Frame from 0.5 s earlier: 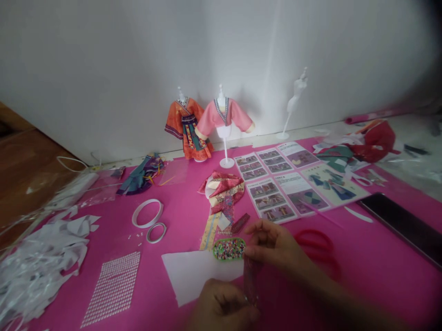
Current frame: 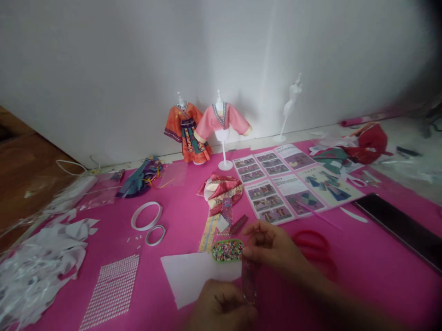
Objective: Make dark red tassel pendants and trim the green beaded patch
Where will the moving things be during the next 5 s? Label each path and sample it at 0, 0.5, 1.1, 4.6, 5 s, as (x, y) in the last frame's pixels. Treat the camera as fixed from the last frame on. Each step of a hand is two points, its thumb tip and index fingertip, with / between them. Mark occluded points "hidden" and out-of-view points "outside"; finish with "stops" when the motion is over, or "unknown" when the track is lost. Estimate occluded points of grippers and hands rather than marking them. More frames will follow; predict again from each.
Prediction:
dark red tassel pendant: (249, 279) (261, 241) (277, 302) (268, 269) (268, 269)
left hand: (252, 314)/(245, 327) (250, 303)/(251, 306) (202, 278)/(211, 300) unknown
right hand: (241, 251)/(243, 237) (257, 229)/(259, 218) (270, 280)/(267, 274) (300, 254)/(295, 258) (300, 251)/(296, 253)

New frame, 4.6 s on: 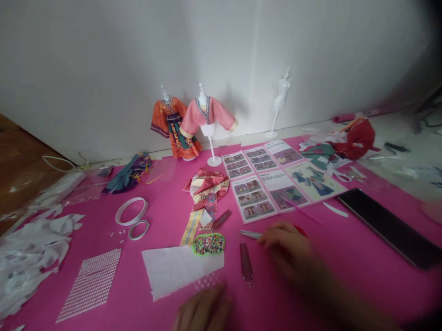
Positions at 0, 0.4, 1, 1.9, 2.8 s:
green beaded oval patch: (209, 244) (209, 244) (210, 246) (167, 231) (168, 230)

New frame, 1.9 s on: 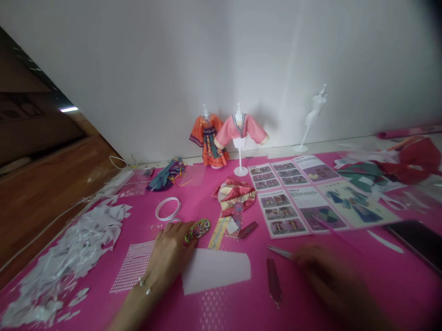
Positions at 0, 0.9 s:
left hand: (191, 237)/(195, 225) (242, 236)/(245, 240)

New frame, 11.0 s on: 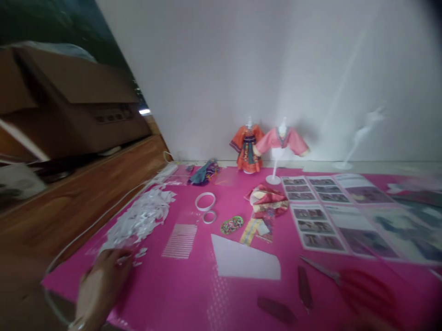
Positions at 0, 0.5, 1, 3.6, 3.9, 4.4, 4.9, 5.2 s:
dark red tassel pendant: (305, 287) (305, 287) (287, 247) stops
dark red tassel pendant: (276, 310) (276, 310) (276, 310) (276, 310) (297, 285) (294, 284) (291, 282) (292, 280)

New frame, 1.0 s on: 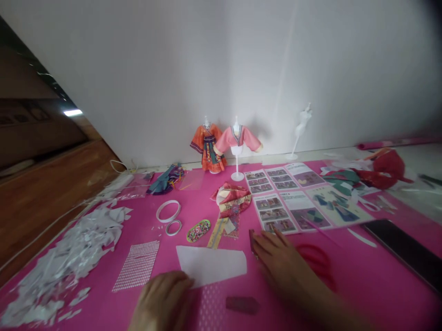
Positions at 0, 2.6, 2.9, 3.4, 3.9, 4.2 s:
dark red tassel pendant: (242, 304) (242, 304) (262, 278) (260, 277) (257, 276) (257, 273)
left hand: (191, 296)/(199, 284) (159, 214)/(159, 211) (269, 307)/(275, 291) (260, 314)/(268, 287) (250, 319)/(271, 289) (247, 301)/(259, 284)
right hand: (264, 258)/(250, 248) (306, 293)/(293, 292) (299, 289)/(285, 288) (290, 292)/(278, 293) (274, 306)/(264, 302) (279, 313)/(261, 307)

